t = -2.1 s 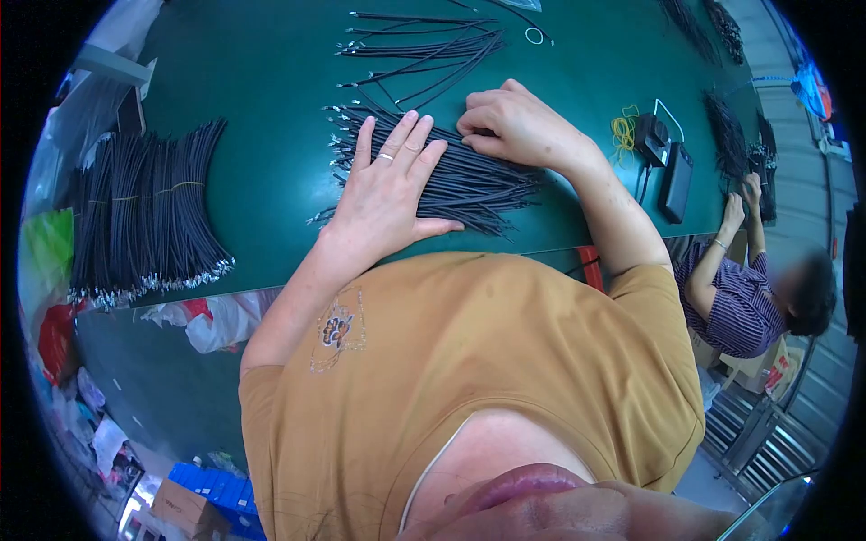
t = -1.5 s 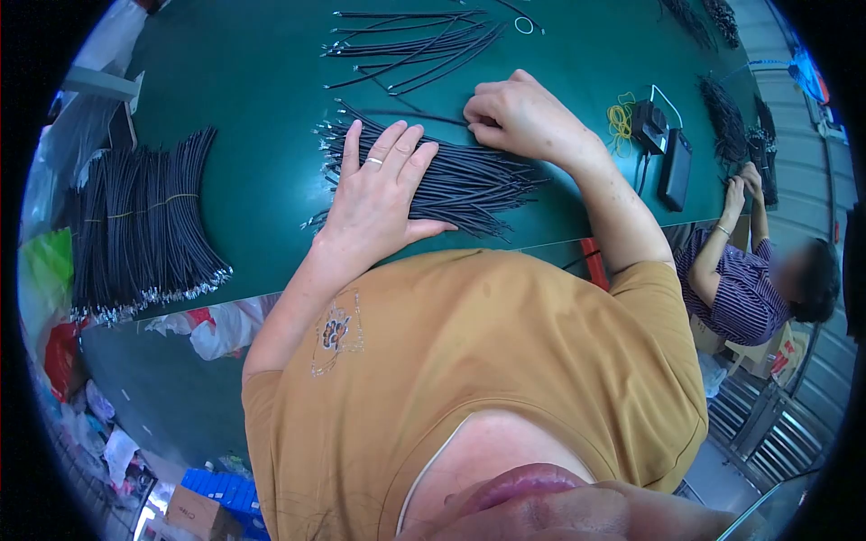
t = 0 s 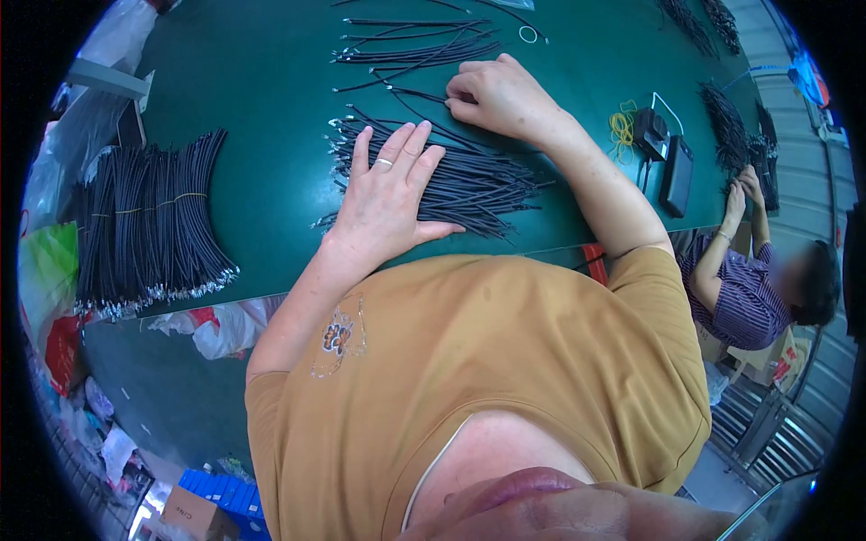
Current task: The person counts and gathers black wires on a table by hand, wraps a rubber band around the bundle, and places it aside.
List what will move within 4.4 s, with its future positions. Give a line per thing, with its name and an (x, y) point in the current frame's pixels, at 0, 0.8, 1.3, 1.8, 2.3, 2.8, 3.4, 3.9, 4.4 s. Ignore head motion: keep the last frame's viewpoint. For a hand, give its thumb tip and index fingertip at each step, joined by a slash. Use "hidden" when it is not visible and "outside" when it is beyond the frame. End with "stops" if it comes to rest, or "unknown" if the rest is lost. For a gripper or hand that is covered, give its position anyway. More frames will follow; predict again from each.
right hand: (455, 104)/(459, 98) (443, 112)/(424, 102) (432, 71)/(430, 60) (449, 76)/(441, 62) (451, 145)/(452, 135) (450, 51)/(448, 42) (457, 56)/(456, 50) (466, 75)/(463, 67) (463, 106)/(464, 94)

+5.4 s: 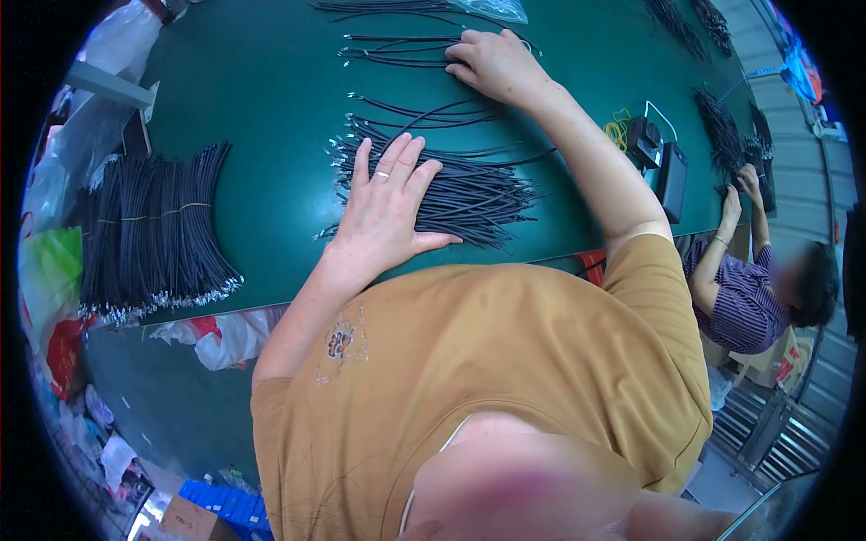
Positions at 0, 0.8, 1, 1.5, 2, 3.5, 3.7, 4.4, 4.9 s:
single black wire with metal tip: hidden hidden hidden hidden hidden outside outside outside (474, 13)
left hand: (451, 240)/(434, 166) (446, 241)/(435, 165) (445, 241)/(436, 166) (449, 241)/(435, 165) (449, 241)/(432, 168) outside outside outside (373, 18)/(360, 13)
right hand: (452, 65)/(454, 56) (442, 47)/(439, 36) (442, 47)/(436, 37) (444, 61)/(445, 56) (445, 84)/(426, 73) outside (460, 3)/(450, 12) outside outside

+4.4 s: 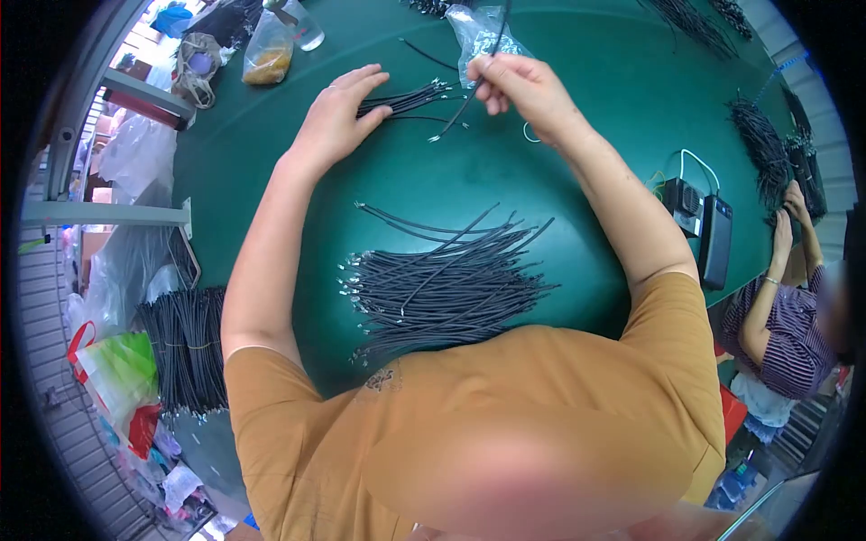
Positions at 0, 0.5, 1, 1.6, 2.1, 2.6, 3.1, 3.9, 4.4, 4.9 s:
small bunch of black wires: (390, 103) (384, 106) (376, 109) (408, 131) stops
single black wire with metal tip: (487, 68) (466, 111) (489, 69) (477, 75) (471, 84) (456, 68) (433, 109) hidden hidden hidden
single black wire with metal tip: (428, 57) (428, 57) (428, 57) (428, 57) (356, 60) (371, 30) hidden hidden hidden hidden
left hand: (384, 105)/(388, 72) (371, 123)/(356, 119) (355, 81)/(368, 87) (358, 134)/(354, 130) (349, 58)/(355, 52) (360, 35)/(370, 20) (404, 65)/(425, 69) (416, 228)/(431, 209) (387, 175)/(406, 159) (439, 198)/(441, 186)
right hand: (473, 65)/(461, 82) (480, 62)/(475, 75) (482, 51)/(471, 65) (462, 85)/(487, 102) (458, 103)/(486, 119) (449, 101)/(483, 113) (430, 140)/(461, 135) (462, 131)/(451, 121) (468, 121)/(466, 112) (469, 133)/(467, 125)

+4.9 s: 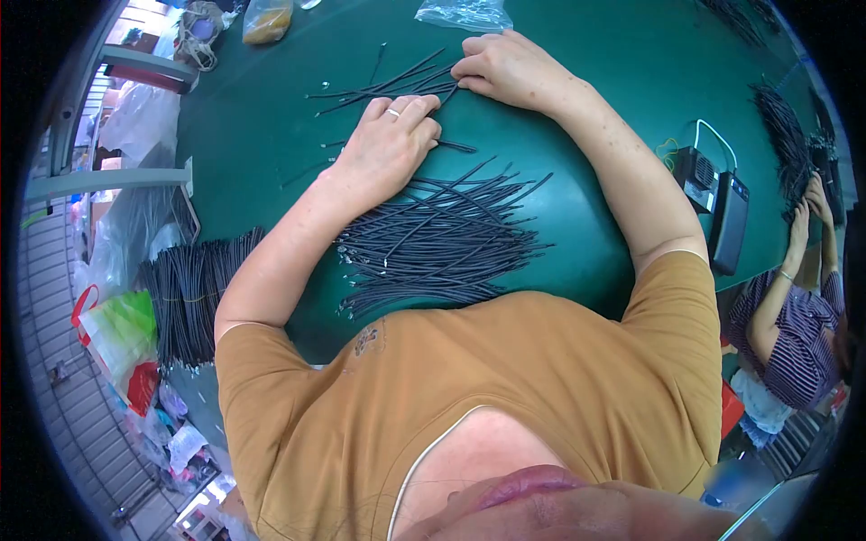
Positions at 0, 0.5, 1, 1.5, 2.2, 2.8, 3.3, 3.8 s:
left hand: (429, 146)/(431, 134) (396, 154)/(407, 145) (375, 170)/(381, 159) (410, 166)/(419, 152) (437, 219)/(454, 199) (399, 144)/(398, 116) (401, 141)/(402, 119) (425, 185)/(427, 171)
right hand: (465, 83)/(463, 75) (463, 86)/(464, 81) (465, 86)/(468, 82) (465, 90)/(464, 82) (459, 98)/(461, 91) (474, 99)/(476, 93) (472, 90)/(472, 82) (472, 107)/(473, 99)

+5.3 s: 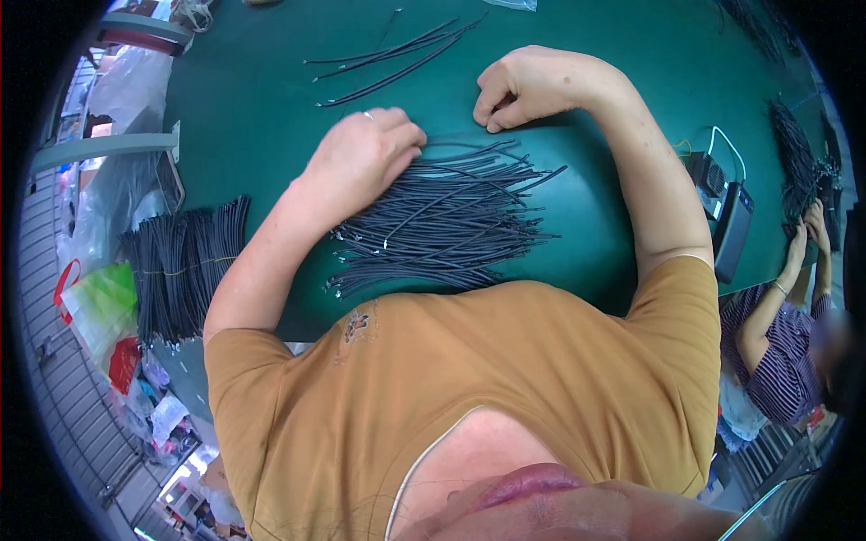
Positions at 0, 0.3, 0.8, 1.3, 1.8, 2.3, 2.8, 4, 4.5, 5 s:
left hand: (413, 153)/(418, 140) (382, 88)/(384, 76) (393, 116)/(398, 105) (359, 68)/(357, 61) (383, 123)/(381, 117) (345, 81)/(342, 62) (342, 77)/(337, 75) (377, 274)/(337, 221) (382, 277)/(369, 239) (399, 303)/(398, 276)
right hand: (493, 125)/(485, 116) (481, 109)/(480, 101) (482, 87)/(483, 86) (477, 69)/(474, 61) (482, 60)/(478, 58) (495, 32)/(484, 38) (481, 43)/(475, 45) (435, 113)/(439, 92) (373, 126)/(415, 102) (368, 174)/(389, 104)

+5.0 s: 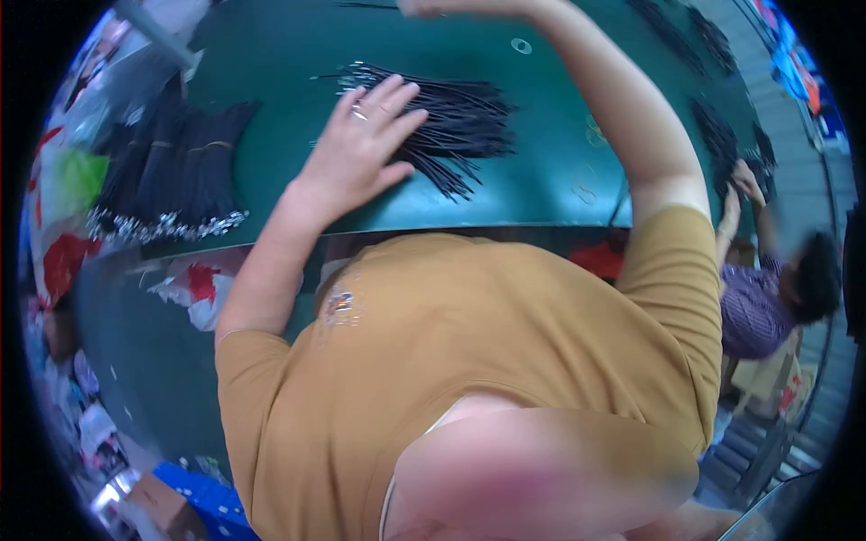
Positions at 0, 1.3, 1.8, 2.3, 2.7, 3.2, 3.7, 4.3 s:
large bundle of black wires: (433, 122) (403, 177) (406, 209) (392, 149) outside (390, 12) outside outside
left hand: (394, 172)/(415, 115) (392, 235)/(373, 148) (369, 226)/(377, 192) (347, 171)/(370, 139) (394, 22)/outside (423, 12)/outside outside outside
right hand: (410, 48)/(424, 27) (416, 202)/(385, 146) (421, 236)/(386, 185) (414, 181)/(395, 142) (426, 28)/(430, 16) (381, 40)/(377, 19) (376, 50)/(375, 30) (374, 46)/(364, 35)

